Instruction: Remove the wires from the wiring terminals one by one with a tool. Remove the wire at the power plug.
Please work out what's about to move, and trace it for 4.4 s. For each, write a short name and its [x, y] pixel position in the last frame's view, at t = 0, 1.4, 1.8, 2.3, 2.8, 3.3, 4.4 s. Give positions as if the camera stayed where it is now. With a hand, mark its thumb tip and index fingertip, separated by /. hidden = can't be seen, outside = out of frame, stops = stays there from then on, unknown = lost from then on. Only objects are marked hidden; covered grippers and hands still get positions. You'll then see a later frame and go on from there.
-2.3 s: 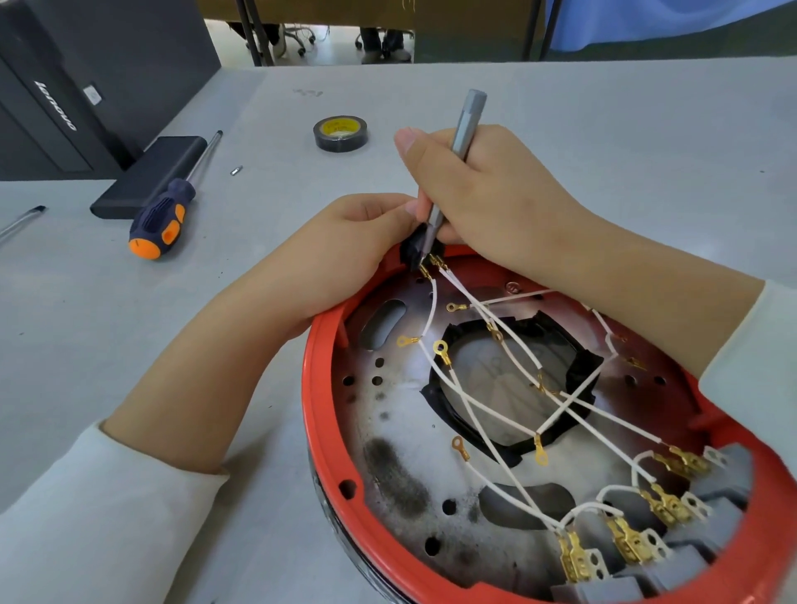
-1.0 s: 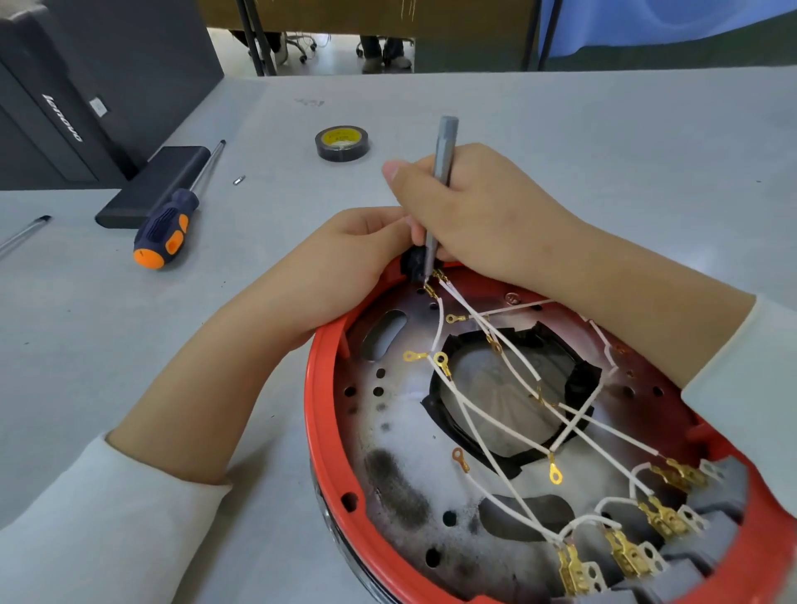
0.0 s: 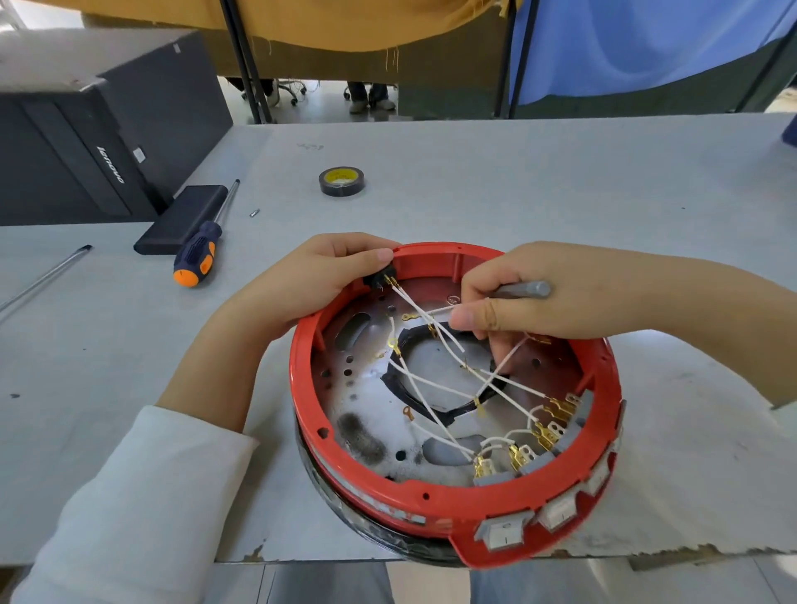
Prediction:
red round cooker base: [456, 399] [447, 391] [447, 391] [447, 391] [443, 401] [434, 364] [446, 376]
slim gray metal screwdriver: [511, 291] [583, 143] [507, 193] [511, 233] [513, 233] [545, 237] [501, 230]
long white wire with several brass terminals: [504, 362] [425, 104] [411, 179] [408, 201] stops
left hand: [390, 253]/[413, 257] [347, 126]/[381, 122] [376, 177]/[388, 182] [374, 203]/[364, 202] [456, 265]/[469, 247] [356, 271]/[374, 243] [400, 241]/[406, 220]
right hand: [448, 317]/[476, 339] [496, 160]/[547, 147] [463, 202]/[488, 191] [479, 239]/[497, 233] [481, 243]/[496, 237] [487, 255]/[496, 242] [469, 244]/[459, 224]

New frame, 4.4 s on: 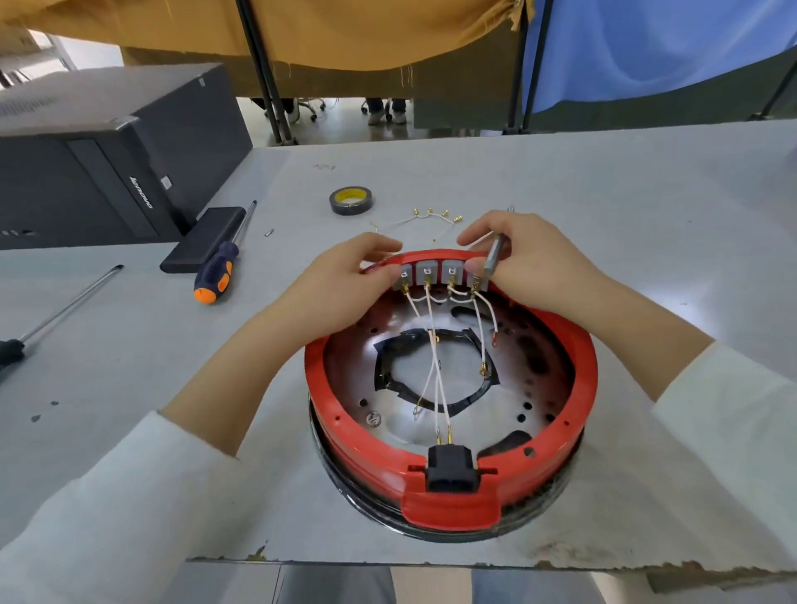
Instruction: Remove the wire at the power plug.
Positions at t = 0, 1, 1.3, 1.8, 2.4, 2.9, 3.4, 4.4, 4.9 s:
red round cooker base: [448, 389] [444, 408] [446, 404] [445, 405] [439, 404] [442, 404] [438, 405] stops
slim gray metal screwdriver: [496, 250] [500, 225] [502, 232] [500, 233] [491, 239] [487, 245] [483, 248] [486, 245] [486, 242]
left hand: [399, 262]/[406, 241] [395, 251]/[405, 265] [401, 254]/[419, 247] [400, 251]/[420, 247] [405, 257]/[411, 248] [404, 255]/[411, 256] stops
right hand: [466, 263]/[456, 245] [471, 198]/[494, 230] [479, 203]/[507, 238] [475, 196]/[498, 232] [458, 229]/[483, 245] [459, 234]/[483, 250] stops

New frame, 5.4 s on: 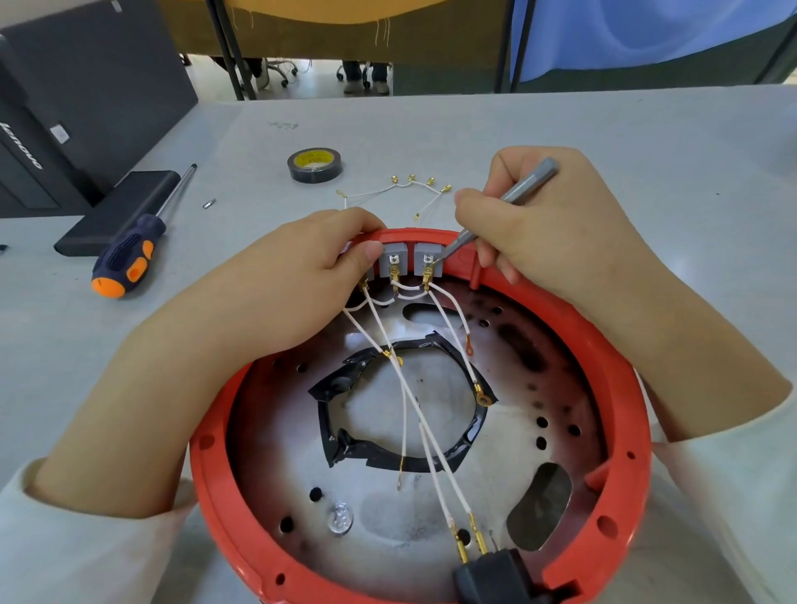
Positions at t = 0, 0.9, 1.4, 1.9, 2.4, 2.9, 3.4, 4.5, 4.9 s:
red round cooker base: [420, 421] [421, 420] [422, 419] [419, 420] [420, 419] [438, 431] [454, 442] stops
slim gray metal screwdriver: [494, 212] [487, 212] [488, 210] [478, 210] [480, 212] [475, 193] [487, 226] [480, 222] [480, 226]
left hand: [375, 233]/[394, 231] [376, 233]/[392, 230] [375, 232]/[392, 228] [375, 233]/[393, 233] [377, 237]/[396, 239] [380, 251]/[412, 248] [394, 255]/[424, 254] stops
right hand: [460, 200]/[488, 222] [450, 193]/[483, 222] [449, 191]/[482, 219] [438, 186]/[477, 237] [446, 184]/[483, 224] [400, 168]/[459, 202] [436, 197]/[489, 228] [435, 202]/[479, 228] [438, 193]/[487, 228]

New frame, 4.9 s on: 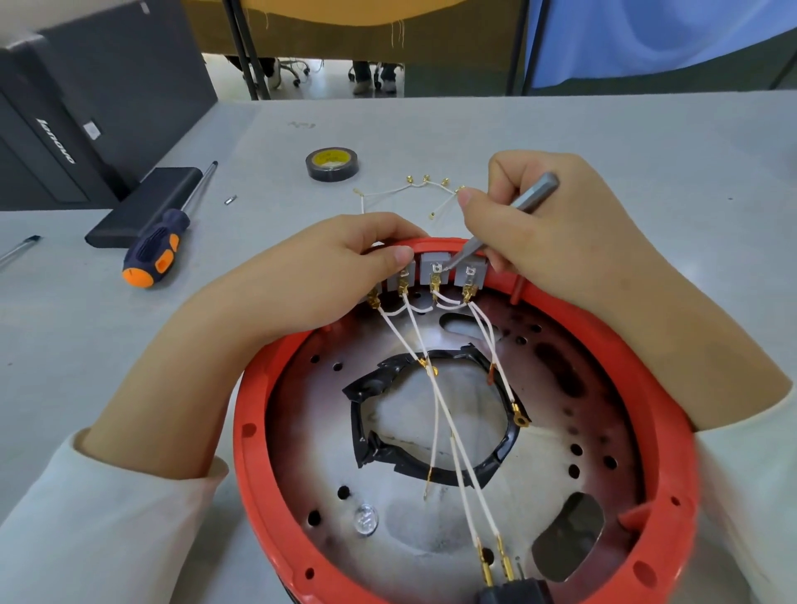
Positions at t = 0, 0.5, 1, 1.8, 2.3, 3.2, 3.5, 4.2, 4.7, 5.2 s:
slim gray metal screwdriver: [498, 224] [497, 218] [500, 219] [499, 222] [499, 220] [499, 221] [498, 217] [483, 219] [514, 191] [519, 259]
short white wire with brass terminals: [487, 321] [487, 321] [487, 321] [487, 321] [487, 321] [487, 321] [487, 321] [487, 321] [487, 321] [490, 342]
right hand: [459, 193]/[505, 226] [461, 196]/[503, 226] [459, 185]/[505, 221] [461, 191]/[504, 223] [458, 193]/[503, 227] [456, 188]/[503, 222] [456, 195]/[498, 223] [446, 194]/[487, 227] [466, 131]/[485, 180] [486, 304]/[463, 288]

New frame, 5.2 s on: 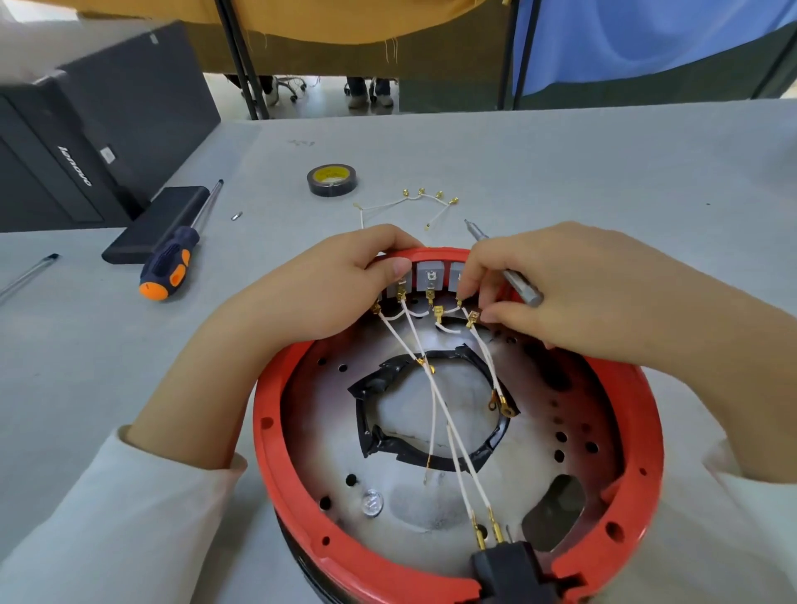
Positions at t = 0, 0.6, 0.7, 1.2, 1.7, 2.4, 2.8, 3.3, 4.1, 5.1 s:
red round cooker base: [457, 427] [456, 426] [457, 426] [455, 424] [454, 421] [465, 410] [460, 413] [462, 417] [459, 428] [460, 423]
slim gray metal screwdriver: [504, 265] [511, 268] [530, 250] [519, 239] [563, 177] [529, 175] [515, 175] [473, 229] [478, 221] [510, 222]
short white wire with brass terminals: [481, 341] [483, 332] [495, 315] [484, 309] [509, 241] [436, 226] [426, 226] stops
left hand: [407, 257]/[431, 255] [408, 258]/[432, 257] [408, 257]/[430, 254] [407, 257]/[430, 253] [405, 257]/[428, 253] [406, 254]/[430, 249] [397, 258]/[421, 240] [402, 242]/[401, 256] [418, 245]/[418, 271] [414, 244]/[419, 267]
right hand: [476, 306]/[455, 293] [483, 300]/[479, 310] [496, 280]/[489, 293] [487, 278]/[487, 288] [521, 208]/[518, 212] [455, 222]/[466, 218] [463, 171]/[465, 195] [451, 193]/[439, 191] [448, 165]/[434, 239] [445, 200]/[504, 232]

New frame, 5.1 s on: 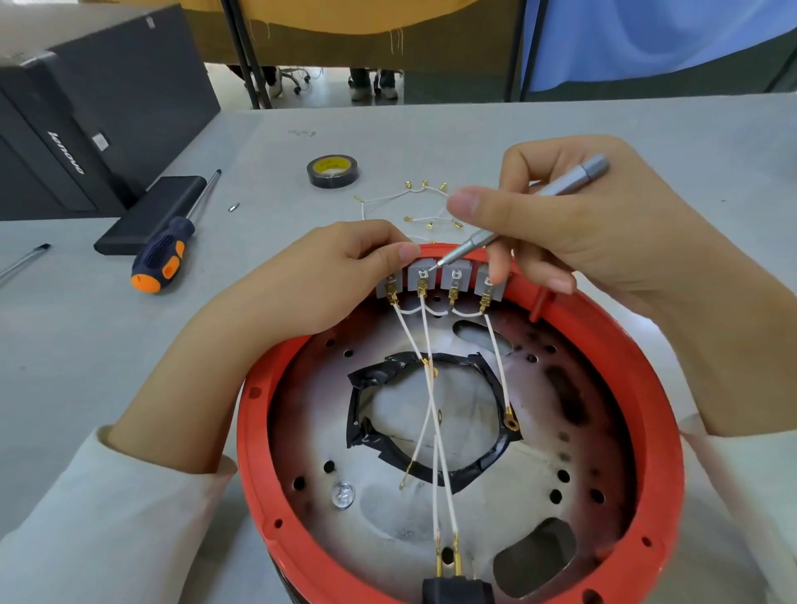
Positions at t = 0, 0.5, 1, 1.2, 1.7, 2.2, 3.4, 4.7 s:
slim gray metal screwdriver: [517, 215] [505, 232] [485, 238] [485, 235] [480, 227] [485, 232] [478, 218] [479, 231]
right hand: [447, 190]/[510, 226] [444, 212]/[506, 232] [430, 212]/[485, 234] [433, 215]/[482, 234] [429, 211]/[480, 227] [440, 211]/[485, 233] [450, 220]/[481, 219] [444, 220]/[481, 229]

